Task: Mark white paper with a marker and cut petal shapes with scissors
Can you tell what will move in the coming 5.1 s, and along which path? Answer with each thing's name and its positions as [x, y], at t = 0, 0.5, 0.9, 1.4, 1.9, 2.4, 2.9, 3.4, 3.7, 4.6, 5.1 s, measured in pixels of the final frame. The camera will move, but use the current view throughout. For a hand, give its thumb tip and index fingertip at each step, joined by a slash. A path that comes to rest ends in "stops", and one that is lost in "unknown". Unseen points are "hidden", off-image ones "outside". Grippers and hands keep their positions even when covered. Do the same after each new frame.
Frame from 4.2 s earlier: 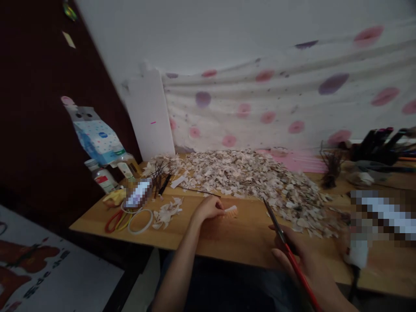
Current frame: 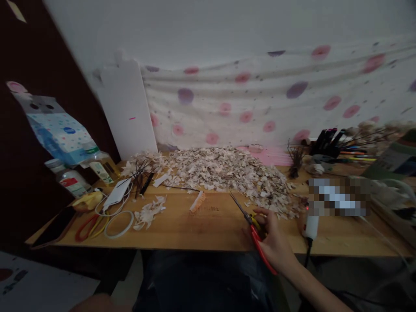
scissors with red and yellow handles: [253, 226] [266, 226] [255, 232] [256, 231] [254, 243] [261, 256] [260, 258] [258, 258] [259, 258] [257, 255] [258, 254]
white paper strip with orange marks: [198, 202] [199, 203] [195, 201] [205, 198] [208, 208] [209, 221] [208, 223] [206, 223] [208, 223] [208, 224] [206, 220]
right hand: [244, 229]/[253, 215] [264, 208]/[261, 227] [256, 213]/[243, 240] [256, 216]/[246, 244] [253, 284]/[247, 247] [254, 307]/[264, 262] [257, 302]/[267, 266] [262, 300]/[267, 266] [265, 305]/[265, 265] [266, 298]/[263, 264] [263, 309]/[256, 256]

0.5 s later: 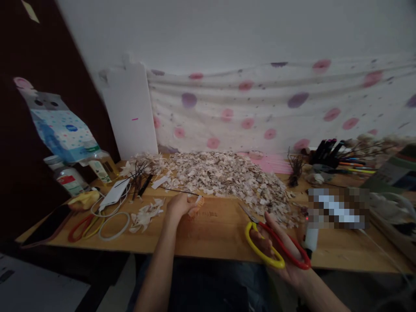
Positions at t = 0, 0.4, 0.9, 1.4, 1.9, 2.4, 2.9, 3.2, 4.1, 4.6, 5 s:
scissors with red and yellow handles: [263, 231] [252, 237] [253, 236] [251, 248] [257, 261] [256, 264] [255, 263] stops
white paper strip with orange marks: [196, 205] [193, 203] [204, 201] [207, 210] [207, 224] [206, 226] [204, 226] [206, 226] [206, 227] [204, 223] [210, 224]
left hand: [194, 202]/[190, 204] [195, 200]/[192, 200] [205, 198]/[205, 195] [206, 208]/[212, 196] [207, 224]/[219, 212] [206, 226]/[218, 215] [203, 227]/[216, 215] [205, 228]/[218, 217] [206, 227]/[218, 217] [203, 222]/[214, 211] [209, 225]/[221, 214]
right hand: [262, 213]/[259, 233] [254, 217]/[240, 244] [254, 221]/[243, 249] [250, 290]/[244, 252] outside/[260, 268] [252, 309]/[263, 272] [257, 307]/[263, 273] outside/[261, 271] [261, 306]/[259, 270] outside/[253, 262] [259, 304]/[254, 268]

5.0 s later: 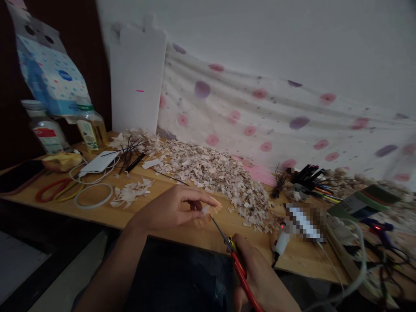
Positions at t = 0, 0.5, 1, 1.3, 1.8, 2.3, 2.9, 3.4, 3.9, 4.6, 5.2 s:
right hand: [230, 293]/[233, 261] [231, 287]/[239, 264] [229, 289]/[236, 262] [231, 288]/[238, 263] [232, 291]/[234, 260] [229, 294]/[233, 257] [228, 289]/[240, 261] [228, 292]/[234, 255] [226, 291]/[234, 253] [225, 285]/[238, 261] [220, 280]/[240, 258]

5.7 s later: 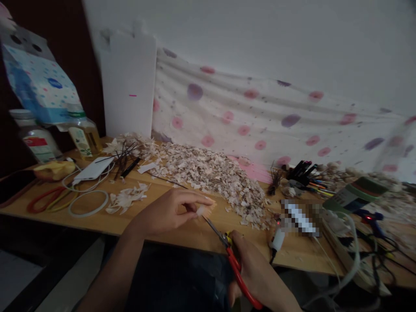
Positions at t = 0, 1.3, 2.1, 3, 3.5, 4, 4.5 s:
right hand: [222, 293]/[231, 253] [216, 290]/[231, 252] [219, 288]/[236, 259] [219, 289]/[235, 258] [222, 296]/[231, 250] [219, 287]/[233, 252] [221, 280]/[236, 255]

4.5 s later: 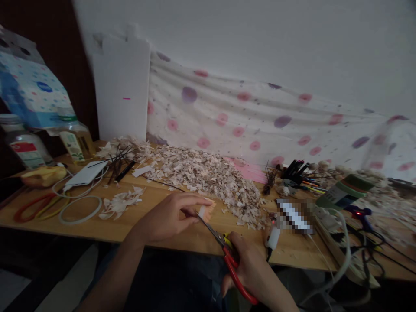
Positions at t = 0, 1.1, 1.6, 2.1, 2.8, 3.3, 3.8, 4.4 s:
scissors with red and yellow handles: [228, 250] [227, 250] [227, 248] [224, 239] [212, 226] stops
white paper strip with orange marks: [205, 211] [207, 212] [204, 209] [185, 204] [181, 205] stops
tied bundle of dark twigs: [270, 179] [270, 179] [270, 179] [270, 179] [270, 179] [276, 179] [275, 176] [228, 203]
left hand: [196, 218]/[214, 205] [194, 216]/[214, 203] [196, 214]/[210, 201] [175, 209]/[186, 196] [169, 208]/[174, 199] [175, 210]/[180, 202] [184, 209]/[186, 203] [233, 200]/[228, 201]
right hand: [217, 281]/[232, 255] [215, 289]/[232, 258] [217, 292]/[228, 252] [219, 255]/[228, 245] [221, 244]/[219, 228] [262, 179]/[264, 175] [265, 173]/[267, 171] [234, 251]/[235, 247]

